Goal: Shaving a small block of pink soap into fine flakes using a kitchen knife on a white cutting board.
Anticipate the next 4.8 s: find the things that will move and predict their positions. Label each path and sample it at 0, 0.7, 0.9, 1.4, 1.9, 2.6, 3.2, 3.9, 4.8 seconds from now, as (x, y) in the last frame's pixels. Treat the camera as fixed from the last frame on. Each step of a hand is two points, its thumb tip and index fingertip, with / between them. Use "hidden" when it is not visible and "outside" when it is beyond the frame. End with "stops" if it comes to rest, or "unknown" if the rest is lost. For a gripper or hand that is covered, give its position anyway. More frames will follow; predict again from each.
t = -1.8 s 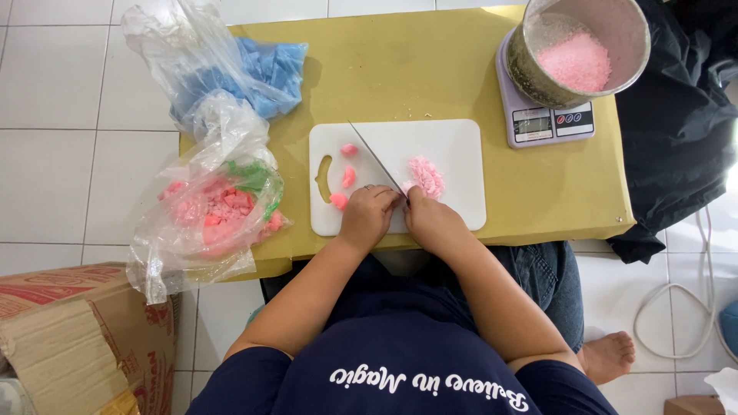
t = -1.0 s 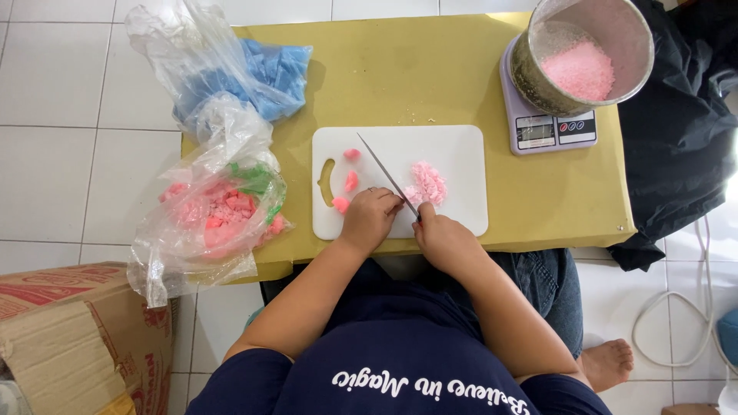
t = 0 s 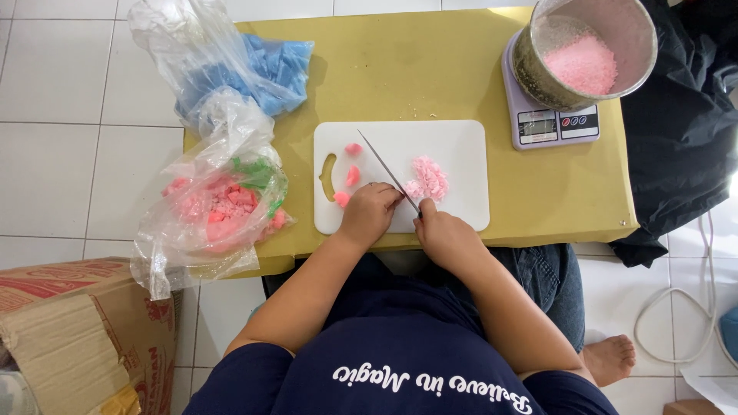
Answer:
right hand: (419, 224)/(427, 216) (427, 237)/(435, 227) (422, 234)/(430, 227) (417, 221)/(425, 217) (425, 238)/(434, 229) (421, 229)/(429, 224) (428, 232)/(439, 226) (416, 223)/(424, 219) (416, 218)/(423, 216)

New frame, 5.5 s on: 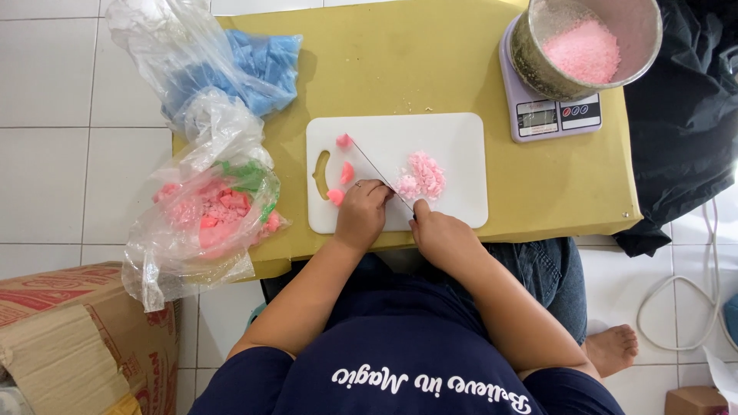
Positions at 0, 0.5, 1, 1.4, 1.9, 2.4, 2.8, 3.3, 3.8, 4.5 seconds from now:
kitchen knife with red handle: (383, 178) (393, 186) (384, 176) (394, 186) (381, 173) (396, 184) (384, 178) (392, 183) (391, 184) (383, 174)
right hand: (415, 225)/(422, 220) (423, 232)/(433, 228) (413, 223)/(423, 218) (422, 231)/(434, 227) (413, 222)/(421, 217) (424, 233)/(436, 227) (414, 225)/(423, 220) (420, 231)/(430, 224) (418, 231)/(428, 225) (407, 220)/(417, 212)

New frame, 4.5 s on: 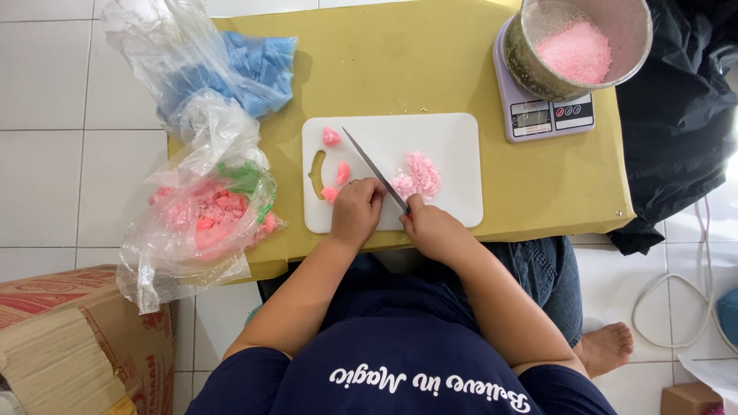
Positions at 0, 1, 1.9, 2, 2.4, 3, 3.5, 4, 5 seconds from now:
kitchen knife with red handle: (379, 175) (427, 167) (402, 187) (410, 181) (395, 186) (391, 180) (373, 160) (388, 177) (374, 160)
bright pink soap chunk: (330, 195) (330, 195) (363, 202) (373, 198) (385, 195) (391, 189) stops
left hand: (382, 190)/(382, 193) (402, 183)/(405, 172) (367, 212)/(363, 191) (371, 208)/(375, 191) (385, 200)/(387, 196) (391, 195)/(392, 197) stops
right hand: (404, 220)/(414, 212) (446, 213)/(452, 202) (423, 233)/(428, 216) (430, 226)/(436, 209) (419, 233)/(425, 219) (419, 230)/(428, 225) (403, 203)/(410, 202) (416, 225)/(427, 220) (401, 204)/(412, 202)

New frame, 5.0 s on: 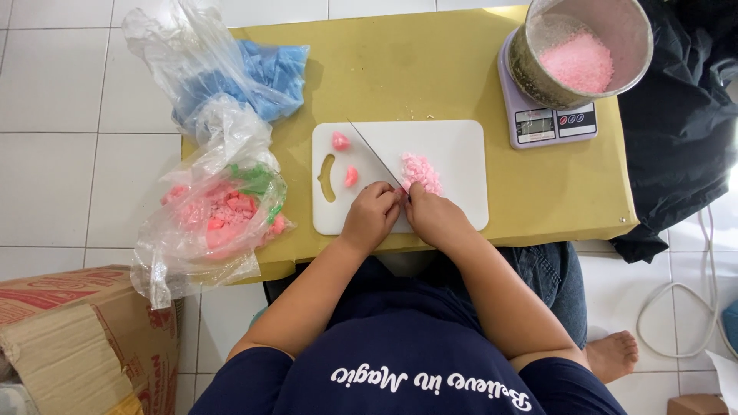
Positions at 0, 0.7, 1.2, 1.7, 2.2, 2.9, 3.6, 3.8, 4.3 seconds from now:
kitchen knife with red handle: (382, 164) (393, 183) (381, 163) (393, 183) (384, 165) (395, 186) (388, 172) (398, 183) (387, 173)
right hand: (407, 207)/(417, 205) (422, 230)/(432, 230) (412, 211)/(419, 210) (418, 231)/(434, 231) (411, 211)/(420, 212) (422, 233)/(434, 235) (417, 220)/(425, 221) (423, 231)/(436, 232) (415, 219)/(423, 220)

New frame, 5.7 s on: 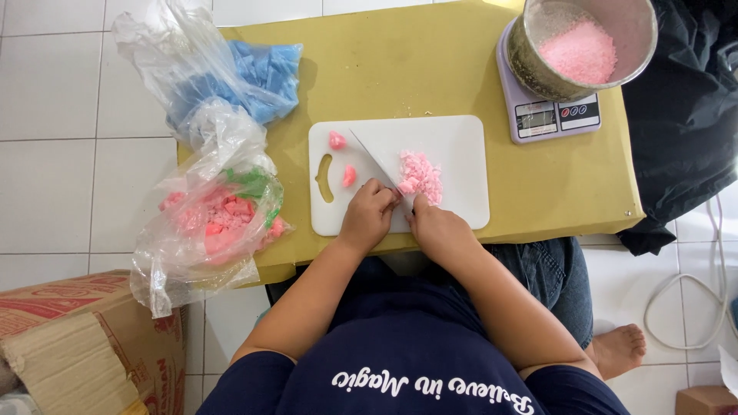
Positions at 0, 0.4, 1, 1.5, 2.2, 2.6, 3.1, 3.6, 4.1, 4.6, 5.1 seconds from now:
kitchen knife with red handle: (383, 172) (387, 179) (382, 169) (403, 184) (399, 187) (392, 186) (382, 175) (377, 169) (383, 177) (376, 170) (383, 173)
left hand: (396, 198)/(390, 208) (397, 198)/(389, 206) (396, 197)/(391, 204) (401, 210)/(393, 192) (395, 202)/(392, 194) (394, 202)/(393, 198) stops
right hand: (413, 217)/(422, 218) (414, 227)/(426, 227) (411, 214)/(419, 214) (422, 229)/(434, 223) (425, 232)/(429, 219) (424, 231)/(428, 222) (412, 218)/(419, 216) (407, 209)/(413, 209) (416, 225)/(421, 221) (410, 213)/(414, 212) (414, 219)/(423, 219)

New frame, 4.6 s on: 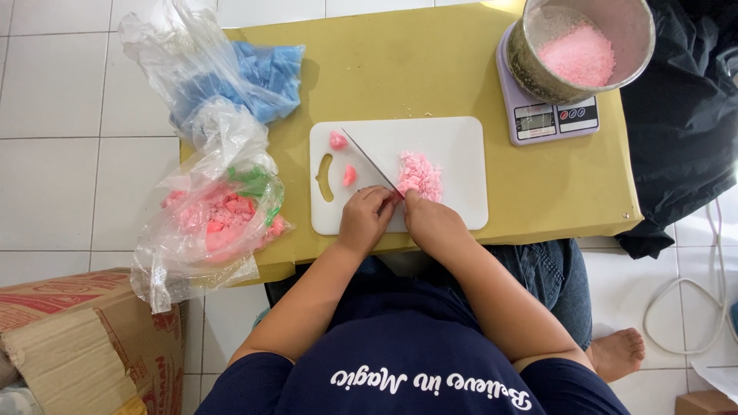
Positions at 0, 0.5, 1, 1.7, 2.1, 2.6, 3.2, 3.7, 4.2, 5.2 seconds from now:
kitchen knife with red handle: (377, 169) (383, 172) (379, 175) (372, 168) (379, 172) (395, 177) (383, 178) (382, 184) (379, 170) (379, 175)
right hand: (410, 212)/(414, 211) (414, 218)/(423, 218) (409, 217)/(417, 217) (405, 210)/(409, 208) (407, 215)/(417, 210) (422, 223)/(429, 210) (417, 225)/(419, 215) (424, 234)/(422, 225) (419, 220)/(419, 218) (417, 225)/(422, 223)

